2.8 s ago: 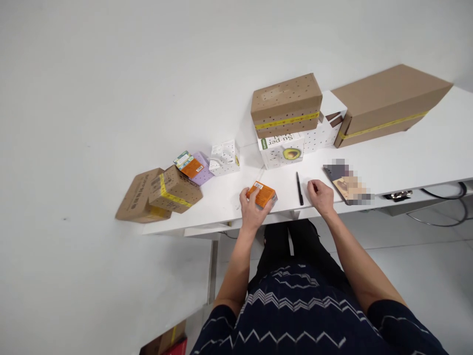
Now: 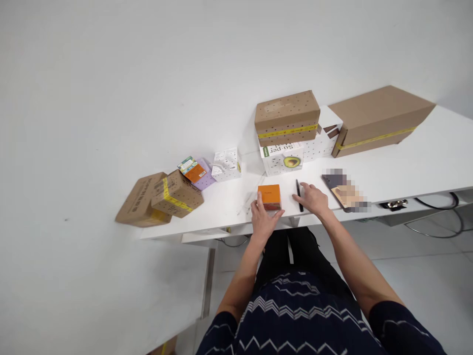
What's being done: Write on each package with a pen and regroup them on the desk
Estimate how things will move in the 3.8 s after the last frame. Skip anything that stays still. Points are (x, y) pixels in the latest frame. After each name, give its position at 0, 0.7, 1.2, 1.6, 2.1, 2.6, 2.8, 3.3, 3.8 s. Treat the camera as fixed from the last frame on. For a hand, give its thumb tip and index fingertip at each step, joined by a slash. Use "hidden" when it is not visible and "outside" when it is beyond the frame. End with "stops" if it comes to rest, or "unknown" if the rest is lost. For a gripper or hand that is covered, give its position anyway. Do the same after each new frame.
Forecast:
black pen: (299, 195) (310, 187) (299, 178) (285, 179) (280, 183) (280, 183) (280, 183) (301, 187) (297, 194)
left hand: (282, 210)/(258, 191) (277, 201)/(265, 192) (267, 196)/(257, 184) stops
right hand: (295, 194)/(301, 184) (312, 188)/(308, 184) (290, 176)/(286, 179) (271, 183)/(273, 187) (268, 188)/(270, 193) (268, 187)/(270, 192) (268, 188)/(270, 193) (295, 182)/(291, 178) (299, 192)/(292, 185)

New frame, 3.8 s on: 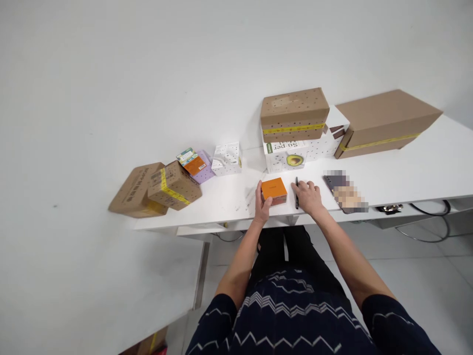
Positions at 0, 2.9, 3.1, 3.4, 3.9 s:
small orange box with colorful patterned side: (274, 191) hidden hidden (274, 192) (241, 191)
smartphone with decorated back: (345, 192) (275, 208) (293, 203) (352, 187) (344, 185)
right hand: (300, 192)/(293, 185) (285, 198)/(266, 198) (305, 194)/(286, 192) (347, 185)/(348, 179) (334, 187)/(342, 178)

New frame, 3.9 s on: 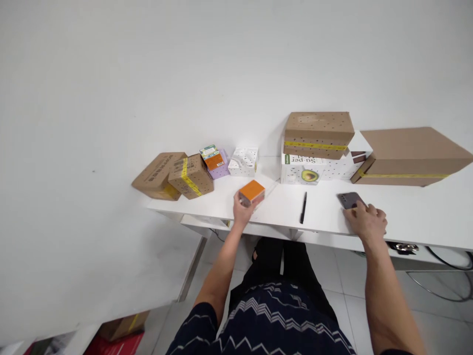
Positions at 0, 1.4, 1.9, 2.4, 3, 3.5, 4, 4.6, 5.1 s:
small orange box with colorful patterned side: (252, 193) (218, 176) stops
dotted brown cardboard box with yellow tape: (318, 135) (320, 130) (310, 156) (268, 194) (270, 197) (270, 195) (272, 201) (271, 198) (269, 196)
left hand: (256, 201)/(240, 190) (288, 126)/(291, 133) (270, 173)/(270, 165) (232, 199)/(242, 195) (241, 192)/(242, 188) (241, 203)/(238, 194) (238, 214)/(238, 206) (250, 195)/(245, 189) (247, 199)/(244, 189)
right hand: (346, 209)/(355, 202) (325, 205)/(321, 207) (330, 186)/(338, 171) (291, 217)/(293, 205) (297, 196)/(301, 190) (298, 205)/(299, 192) (302, 221)/(301, 212) (291, 203)/(299, 194) (291, 208)/(298, 192)

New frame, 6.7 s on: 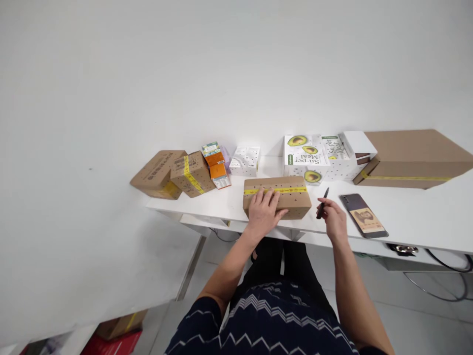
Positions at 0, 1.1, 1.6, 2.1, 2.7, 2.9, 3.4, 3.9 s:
black pen: (323, 203) (290, 177) (291, 177) (291, 177) (320, 205) (315, 203) (311, 204) (311, 204)
right hand: (322, 207)/(317, 200) (282, 177)/(280, 182) (282, 177)/(280, 184) (283, 176)/(281, 183) (321, 205)/(317, 196) (314, 210)/(310, 197) (337, 207)/(347, 196) (346, 210)/(364, 205)

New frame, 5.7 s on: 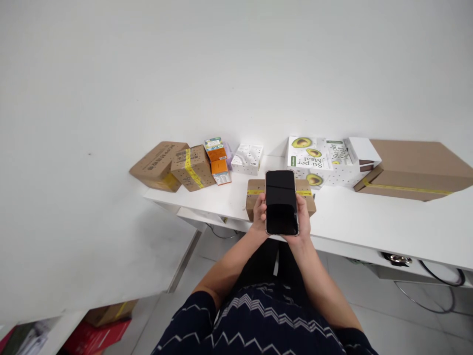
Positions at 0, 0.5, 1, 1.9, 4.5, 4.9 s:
smartphone with decorated back: (282, 202) (282, 202) (298, 206) (358, 220) (365, 226) (365, 226)
dotted brown cardboard box with yellow tape: hidden hidden (278, 200) (280, 200) (237, 144) (237, 144)
large white Super Meal avocado box: (308, 159) (308, 159) (308, 159) (308, 159) (277, 194) (279, 189)
right hand: (293, 194)/(279, 193) (293, 193)/(274, 191) (313, 195)/(291, 189) (348, 221)/(358, 212) (314, 203)/(310, 196) (306, 214)/(307, 206)

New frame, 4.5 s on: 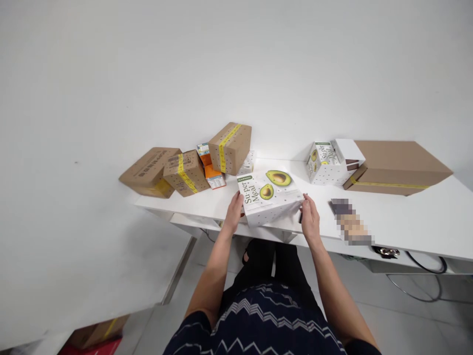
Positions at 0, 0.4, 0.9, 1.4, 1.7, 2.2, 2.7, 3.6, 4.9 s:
black pen: (302, 214) (302, 214) (302, 214) (302, 214) (302, 214) (302, 214) (305, 205) (328, 183) (303, 184)
right hand: (305, 202)/(303, 196) (299, 213)/(300, 205) (310, 207)/(309, 198) (304, 210)/(306, 197) (303, 214)/(306, 200) (298, 226)/(298, 215) (303, 216)/(306, 207) (321, 188)/(330, 182) (292, 180)/(293, 187)

